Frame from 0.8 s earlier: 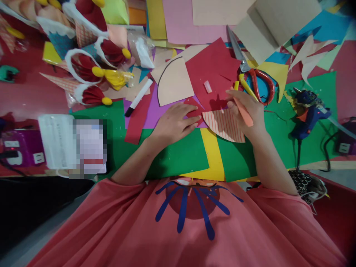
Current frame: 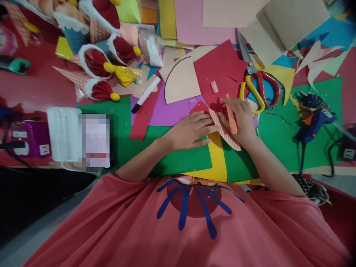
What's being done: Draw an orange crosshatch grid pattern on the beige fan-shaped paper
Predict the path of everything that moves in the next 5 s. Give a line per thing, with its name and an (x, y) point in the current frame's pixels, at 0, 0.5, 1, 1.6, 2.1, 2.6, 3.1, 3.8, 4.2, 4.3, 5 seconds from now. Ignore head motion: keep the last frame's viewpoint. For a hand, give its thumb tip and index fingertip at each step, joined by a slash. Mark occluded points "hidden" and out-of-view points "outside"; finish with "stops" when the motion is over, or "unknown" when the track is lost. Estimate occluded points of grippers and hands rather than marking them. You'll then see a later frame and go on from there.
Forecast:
orange marker pen: (231, 116) (255, 112) (249, 111) (244, 116) (243, 114) (239, 104) (235, 107) (237, 106) (240, 105) (244, 104) (237, 106)
beige fan-shaped paper with orange lines: (224, 131) (199, 123) (199, 124) (204, 132) (205, 129) (205, 129) (207, 130) (207, 130) (207, 130) (207, 129) (205, 122)
left hand: (212, 142)/(218, 129) (199, 114)/(200, 114) (204, 124)/(206, 113) (207, 142)/(213, 126) (208, 139)/(214, 124) (210, 137)/(214, 123) (210, 139)/(215, 123) (209, 140)/(214, 123) (209, 139)/(214, 123) (209, 138)/(214, 122) (205, 130)/(211, 115)
right hand: (220, 113)/(219, 101) (246, 103)/(240, 93) (240, 102)/(226, 99) (225, 109)/(225, 110) (221, 108)/(224, 112) (216, 97)/(226, 108) (214, 99)/(226, 109) (216, 101)/(227, 112) (216, 100)/(228, 111) (219, 97)/(228, 110) (218, 98)/(225, 108)

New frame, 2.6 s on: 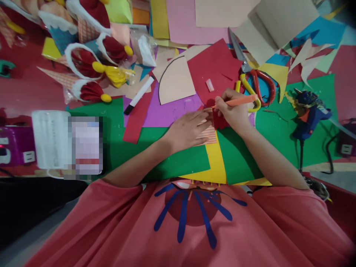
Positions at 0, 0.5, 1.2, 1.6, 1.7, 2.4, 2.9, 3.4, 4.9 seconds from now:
beige fan-shaped paper with orange lines: (202, 129) (204, 130) (204, 130) (205, 130) (204, 129) (202, 122) (202, 122) (202, 122) (200, 118)
left hand: (208, 138)/(211, 123) (207, 140)/(212, 123) (206, 140)/(211, 123) (207, 140)/(211, 123) (207, 139)/(211, 122) (202, 131)/(208, 115) (203, 131)/(206, 115) (202, 131)/(207, 115) (202, 127)/(206, 109)
right hand: (212, 96)/(222, 107) (210, 98)/(223, 108) (212, 101)/(224, 111) (212, 100)/(225, 111) (215, 96)/(224, 109) (214, 97)/(221, 107) (213, 102)/(220, 110) (212, 100)/(220, 109) (215, 103)/(222, 111)

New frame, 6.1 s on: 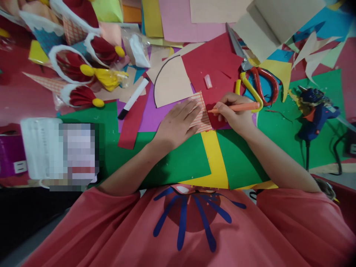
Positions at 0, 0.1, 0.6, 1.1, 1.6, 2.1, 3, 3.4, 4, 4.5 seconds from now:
orange marker pen: (234, 108) (232, 108) (232, 110) (232, 112) (231, 112) (230, 114) (245, 103) (244, 105) (236, 106) (236, 106)
beige fan-shaped paper with orange lines: (196, 116) (196, 116) (197, 116) (197, 116) (197, 116) (197, 116) (198, 116) (204, 132) stops
left hand: (198, 126)/(201, 108) (198, 126)/(201, 108) (199, 126)/(201, 107) (198, 125)/(202, 108) (199, 125)/(201, 107) (199, 125)/(202, 108) (199, 127)/(203, 109) (204, 138)/(211, 124) stops
right hand: (214, 103)/(219, 113) (212, 104)/(217, 113) (213, 109)/(220, 117) (212, 110)/(222, 118) (214, 109)/(222, 117) (214, 115)/(223, 121) (227, 94)/(221, 104) (214, 99)/(222, 107) (209, 100)/(223, 111) (211, 102)/(224, 110)

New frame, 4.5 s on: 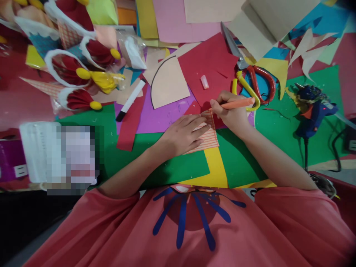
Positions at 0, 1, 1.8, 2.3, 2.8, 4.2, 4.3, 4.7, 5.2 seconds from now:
orange marker pen: (233, 105) (242, 102) (237, 114) (236, 114) (240, 117) (237, 116) stops
beige fan-shaped paper with orange lines: (202, 133) (202, 130) (202, 129) (202, 129) (202, 126) stops
left hand: (203, 139)/(209, 127) (202, 138)/(208, 123) (201, 137)/(208, 122) (202, 138)/(208, 123) (200, 134)/(208, 119) stops
right hand: (208, 102)/(221, 110) (215, 93)/(218, 109) (218, 107)/(219, 115) (218, 109)/(220, 117) (220, 111)/(221, 117) (218, 110)/(219, 116) (217, 110)/(218, 117) (217, 114)/(219, 120) (219, 114)/(220, 121)

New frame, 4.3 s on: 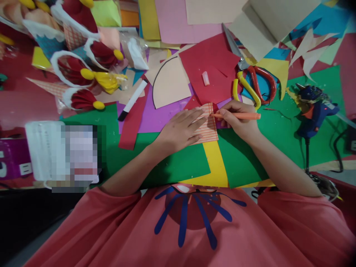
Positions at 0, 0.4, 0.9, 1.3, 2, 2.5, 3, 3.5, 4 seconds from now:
orange marker pen: (237, 116) (237, 117) (238, 118) (239, 119) (240, 118) (236, 121) (236, 121) (236, 122) (234, 124)
right hand: (218, 110)/(219, 116) (217, 113)/(220, 120) (220, 113)/(221, 121) (220, 118)/(222, 125) (221, 112)/(221, 119) (218, 118)/(219, 125) (217, 118)/(220, 125) (218, 119)/(221, 127) (217, 124)/(221, 132)

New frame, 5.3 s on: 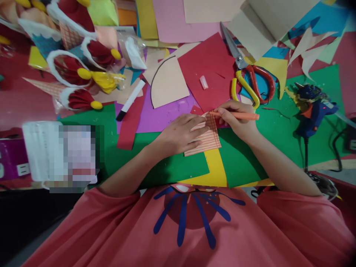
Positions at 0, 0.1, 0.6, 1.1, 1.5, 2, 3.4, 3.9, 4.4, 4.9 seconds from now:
beige fan-shaped paper with orange lines: (204, 136) (204, 136) (204, 136) (203, 136) (204, 135) (203, 131) (203, 129) (203, 128) (202, 124) (202, 124)
left hand: (201, 142)/(207, 129) (201, 142)/(207, 129) (202, 142)/(207, 129) (202, 142)/(207, 129) (202, 142)/(207, 126) (202, 138)/(206, 119) (201, 136)/(205, 117) (200, 135)/(205, 118) (198, 129)/(204, 117) (198, 129)/(205, 118)
right hand: (217, 109)/(216, 114) (216, 109)/(215, 115) (216, 110)/(216, 117) (216, 112)/(216, 119) (216, 113)/(217, 120) (217, 110)/(217, 117) (219, 109)/(219, 118) (217, 113)/(218, 121) (218, 110)/(219, 119) (217, 114)/(217, 121)

